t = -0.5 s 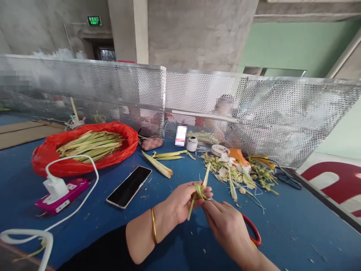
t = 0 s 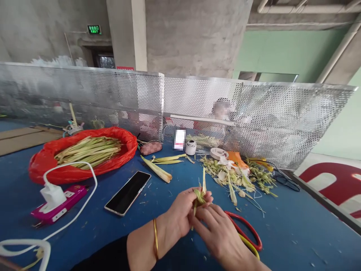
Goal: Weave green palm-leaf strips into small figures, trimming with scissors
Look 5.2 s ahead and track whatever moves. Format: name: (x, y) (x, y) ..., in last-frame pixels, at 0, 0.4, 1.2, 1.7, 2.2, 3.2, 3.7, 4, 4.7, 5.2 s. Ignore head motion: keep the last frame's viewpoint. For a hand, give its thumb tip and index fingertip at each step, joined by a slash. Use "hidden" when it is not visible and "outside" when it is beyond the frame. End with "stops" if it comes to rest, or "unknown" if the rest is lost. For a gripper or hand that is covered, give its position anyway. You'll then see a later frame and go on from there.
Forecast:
woven green palm-leaf figure: (200, 196) (205, 201) (206, 201) (207, 197) (201, 191) (209, 197) (204, 191) (206, 193) stops
left hand: (203, 191)/(205, 191) (208, 197)/(210, 198) (211, 198)/(210, 196) (215, 203)/(216, 199) (208, 193)/(206, 193) (218, 204)/(214, 204) (209, 191)/(207, 195) (214, 196)/(212, 199) (213, 199)/(211, 204) (214, 198)/(211, 204)
right hand: (200, 222)/(191, 219) (214, 196)/(215, 202) (213, 197)/(215, 203) (213, 196)/(215, 202) (211, 206)/(203, 208) (212, 196)/(216, 206) (214, 198)/(211, 199) (217, 194)/(213, 198) (216, 199)/(222, 210) (217, 203)/(222, 211)

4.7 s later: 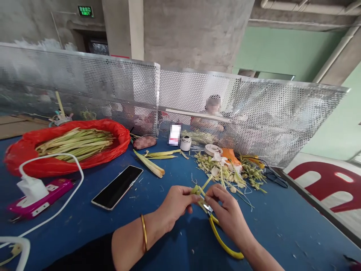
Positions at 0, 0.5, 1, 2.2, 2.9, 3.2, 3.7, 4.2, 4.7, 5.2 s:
woven green palm-leaf figure: (198, 192) (198, 191) (199, 197) (209, 221) (201, 196) (191, 181) (196, 187) stops
left hand: (204, 195)/(201, 200) (204, 194)/(202, 200) (202, 203)/(204, 208) (210, 226)/(207, 240) (206, 194)/(205, 205) (196, 177)/(198, 181) (201, 183)/(203, 190) (200, 182)/(201, 190) (203, 185)/(205, 190) (203, 191)/(202, 189)
right hand: (206, 195)/(211, 206) (207, 199)/(212, 206) (207, 195)/(203, 193) (208, 191)/(209, 197) (208, 189)/(209, 198) (209, 196)/(208, 201) (189, 201)/(186, 206) (188, 203)/(187, 211) (190, 205)/(190, 216) (202, 196)/(205, 207)

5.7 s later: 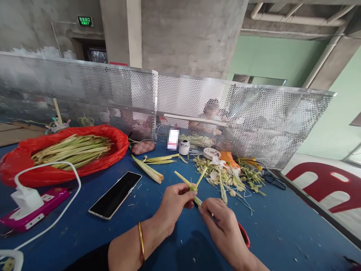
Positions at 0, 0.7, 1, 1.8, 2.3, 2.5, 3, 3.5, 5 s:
woven green palm-leaf figure: (193, 189) (203, 214) (204, 221) (203, 208) (196, 186) (201, 191) (201, 192) (200, 192) (201, 196)
left hand: (199, 192)/(199, 190) (211, 221)/(211, 231) (212, 217)/(211, 230) (207, 204)/(209, 210) (197, 185)/(201, 182) (202, 191)/(204, 184) (206, 195)/(202, 185) (204, 193)/(201, 185) (200, 196)/(197, 192)
right hand: (203, 206)/(208, 221) (207, 202)/(208, 212) (210, 199)/(205, 204) (208, 193)/(211, 203) (205, 194)/(205, 200) (197, 202)/(193, 206) (197, 203)/(196, 215) (202, 205)/(202, 219) (211, 198)/(204, 201)

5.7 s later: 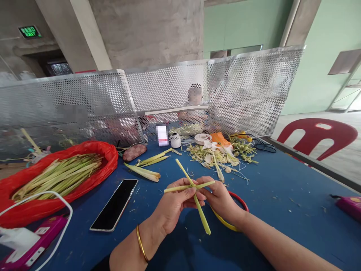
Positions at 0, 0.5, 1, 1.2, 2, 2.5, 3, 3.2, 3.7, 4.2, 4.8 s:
woven green palm-leaf figure: (194, 188) (195, 190) (186, 177) (186, 178) (188, 185) (196, 192) (195, 189) (193, 188) (189, 181) (190, 183) (189, 184)
left hand: (197, 186)/(197, 187) (200, 189)/(199, 188) (189, 178)/(190, 174) (189, 179)/(190, 175) (191, 181)/(191, 181) (200, 188)/(199, 191) (192, 180)/(198, 187) (194, 183)/(196, 184) (192, 181)/(190, 175) (193, 185)/(193, 179) (191, 183)/(191, 179)
right hand: (197, 186)/(193, 190) (196, 188)/(196, 196) (191, 191)/(194, 205) (190, 193)/(193, 211) (195, 187)/(199, 193) (197, 181)/(199, 187) (204, 169)/(200, 178) (200, 173)/(199, 183) (193, 192)/(196, 198) (195, 195)/(201, 209) (196, 185)/(198, 194)

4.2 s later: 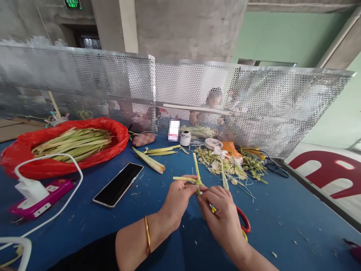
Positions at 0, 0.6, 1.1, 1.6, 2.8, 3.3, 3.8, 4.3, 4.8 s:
woven green palm-leaf figure: (199, 182) (197, 183) (197, 184) (203, 193) (197, 179) (194, 183) (195, 177) (201, 179) (197, 186)
left hand: (202, 185)/(201, 180) (201, 183)/(199, 179) (200, 182)/(199, 179) (207, 190)/(206, 188) (197, 180)/(196, 176) (200, 182)/(195, 180) (197, 177)/(195, 173) (187, 168)/(190, 168) (203, 181)/(204, 182)
right hand: (201, 196)/(205, 211) (204, 186)/(203, 196) (209, 185)/(210, 197) (205, 185)/(205, 193) (208, 183)/(207, 186) (204, 189)/(206, 203) (207, 185)/(207, 192) (207, 187)/(209, 198) (209, 191)/(204, 201)

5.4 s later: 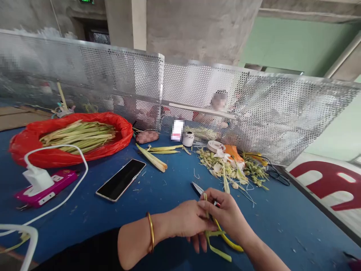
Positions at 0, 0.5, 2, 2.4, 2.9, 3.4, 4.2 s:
woven green palm-leaf figure: (208, 230) (204, 194) (205, 190) stops
left hand: (227, 219)/(213, 237) (209, 193)/(212, 196) (211, 192)/(212, 192) (207, 188)/(205, 184) (204, 190)/(207, 187) (210, 192)/(210, 186) (206, 192)/(200, 188)
right hand: (201, 199)/(203, 206) (209, 196)/(205, 197) (207, 186)/(210, 195) (208, 188)/(207, 194) (210, 192)/(204, 194) (207, 186)/(211, 194) (209, 187)/(206, 190)

